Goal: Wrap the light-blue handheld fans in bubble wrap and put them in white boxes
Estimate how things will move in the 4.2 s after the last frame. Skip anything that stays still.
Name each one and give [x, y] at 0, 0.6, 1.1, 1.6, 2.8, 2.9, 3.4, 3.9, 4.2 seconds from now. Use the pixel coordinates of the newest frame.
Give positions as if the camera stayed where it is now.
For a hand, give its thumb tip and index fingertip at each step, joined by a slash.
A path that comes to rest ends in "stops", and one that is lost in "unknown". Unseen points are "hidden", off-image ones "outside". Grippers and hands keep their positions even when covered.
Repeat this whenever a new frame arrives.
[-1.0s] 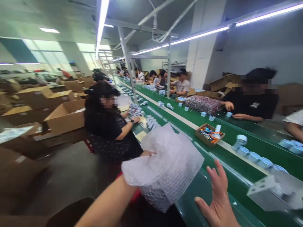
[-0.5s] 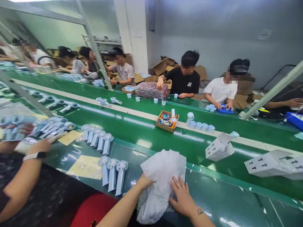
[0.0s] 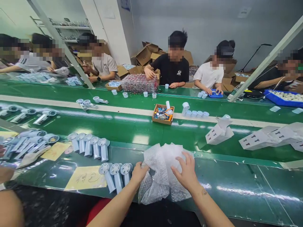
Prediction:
stack of bubble wrap bags: [166, 172] [165, 175] [172, 170] hidden [173, 168] stops
light-blue handheld fan: [126, 173] [128, 179] [168, 172] [195, 186] [198, 197] [198, 198] [199, 193] [204, 203] [202, 195]
bubble wrap bag: hidden hidden hidden hidden [183, 157] [185, 159] [190, 158] [187, 163] [185, 169]
left hand: [146, 168]/[144, 165] [131, 178]/[128, 182] [158, 161]/[156, 171] unknown
right hand: [173, 168]/[175, 162] [175, 172]/[175, 164] [171, 161]/[165, 164] [195, 180]/[192, 177] [197, 188]/[191, 177] [195, 189]/[193, 181] [199, 181]/[197, 176] [201, 184]/[199, 183] [197, 182]/[197, 184]

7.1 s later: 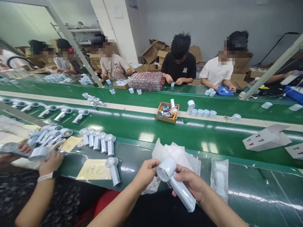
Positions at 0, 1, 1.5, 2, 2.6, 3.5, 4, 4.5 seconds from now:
light-blue handheld fan: [176, 184] [197, 195] [212, 216] [228, 187] [240, 181] stops
light-blue handheld fan: [114, 170] [114, 170] [114, 170] [121, 166] [179, 168] [184, 186] [194, 187] [208, 204]
bubble wrap bag: [159, 167] [180, 162] [217, 215] [228, 189] [240, 182] stops
bubble wrap bag: [151, 183] [149, 178] [149, 178] [149, 178] [149, 178] [166, 160] [175, 157] [184, 164]
left hand: [163, 167]/[161, 170] [185, 187]/[188, 191] [216, 218]/[209, 224] [124, 172]/[117, 177] [178, 169]/[174, 177] [165, 163]/[168, 165] [176, 170]/[179, 172] [193, 174]/[195, 178]
right hand: [174, 179]/[167, 170] [194, 175]/[193, 179] [218, 176]/[206, 173] [231, 183]/[227, 171] [193, 159]/[188, 158] [177, 179]/[174, 170] [190, 172]/[190, 166] [199, 178]/[194, 175]

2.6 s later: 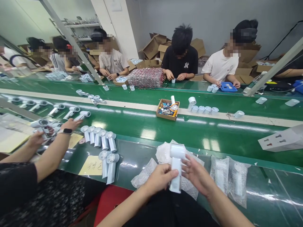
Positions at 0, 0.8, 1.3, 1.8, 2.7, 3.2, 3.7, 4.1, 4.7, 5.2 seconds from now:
stack of bubble wrap bags: [178, 165] [178, 165] [178, 165] [178, 165] [178, 165] [178, 165] [178, 165] [178, 165] [178, 165] [183, 169]
light-blue handheld fan: [177, 167] [181, 186] [191, 187] [205, 204] [232, 222] [233, 165] [253, 180] [254, 183] stops
light-blue handheld fan: [112, 167] [112, 167] [112, 167] [112, 167] [112, 167] [125, 160] [135, 156] [222, 175] [237, 205] [221, 192]
bubble wrap bag: [145, 175] [163, 159] [172, 157] [181, 164] [231, 221] [229, 163] [253, 180] [255, 184] stops
left hand: [175, 169]/[172, 176] [163, 162]/[166, 164] [173, 170]/[176, 172] [190, 174]/[193, 178] outside [125, 152]/[126, 156] [137, 153]/[135, 160] [209, 178]/[204, 178] [187, 177]/[187, 176] [185, 152]/[185, 152]
right hand: [192, 159]/[187, 157] [174, 179]/[171, 169] [188, 173]/[188, 166] [196, 178]/[193, 174] [230, 209]/[227, 187] [235, 172]/[240, 162] [248, 178]/[250, 176] [217, 167]/[211, 167] [231, 191]/[224, 191] [215, 179]/[210, 183]

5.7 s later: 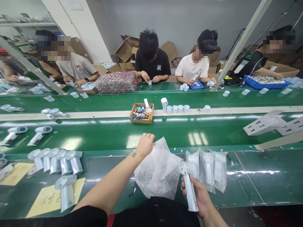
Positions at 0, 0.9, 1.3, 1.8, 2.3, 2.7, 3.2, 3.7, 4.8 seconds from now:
stack of bubble wrap bags: [157, 173] [146, 167] [146, 167] [146, 167] [143, 169] [142, 172] stops
light-blue handheld fan: [188, 185] [188, 194] [190, 194] [199, 213] [188, 169] stops
light-blue handheld fan: [66, 192] [66, 192] [66, 192] [66, 192] [66, 192] [65, 192] [156, 174] [204, 193] [185, 213]
bubble wrap bag: [159, 161] [170, 170] [176, 160] [198, 210] [188, 171] stops
left hand: [156, 147]/[157, 145] [172, 170]/[171, 174] [176, 186]/[179, 190] [187, 200]/[187, 203] [142, 169]/[146, 168] [74, 191]/[60, 199] [150, 174]/[151, 175] [172, 158]/[171, 157] [179, 203]/[177, 204]
right hand: [187, 175]/[183, 179] [183, 185]/[180, 179] [183, 181]/[185, 174] [209, 197]/[204, 205] [182, 171]/[191, 162] [183, 172]/[195, 160] [165, 166]/[160, 167] [202, 184]/[198, 185] [189, 192]/[190, 200]

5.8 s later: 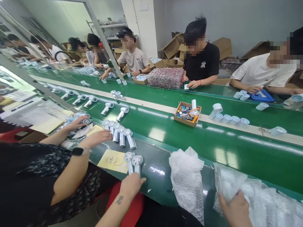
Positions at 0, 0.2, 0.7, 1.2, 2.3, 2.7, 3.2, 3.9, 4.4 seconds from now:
stack of bubble wrap bags: [187, 182] [187, 182] [189, 182] [200, 179] [200, 179] [200, 179] [200, 179] [200, 179] [191, 178]
light-blue handheld fan: [137, 165] [139, 165] [217, 188] outside outside outside outside [217, 183] [222, 191]
light-blue handheld fan: [129, 162] [129, 162] [129, 162] [129, 162] [129, 162] [129, 162] [129, 162] [141, 163] [236, 202]
bubble wrap bag: hidden hidden hidden [198, 194] [220, 186] [229, 195] outside [216, 184] [221, 190]
left hand: [142, 175]/[137, 178] [143, 176]/[140, 181] [178, 166]/[175, 169] [200, 195]/[195, 194] [216, 200]/[223, 203] [227, 221]/[229, 226] outside [148, 166]/[147, 175] [194, 192]/[193, 185]
right hand: [221, 190]/[240, 187] [218, 190]/[220, 187] [216, 183]/[210, 181] [226, 221]/[207, 198] [238, 221]/[225, 200] [241, 215]/[237, 209] outside [208, 185]/[207, 181] [236, 191]/[231, 191]

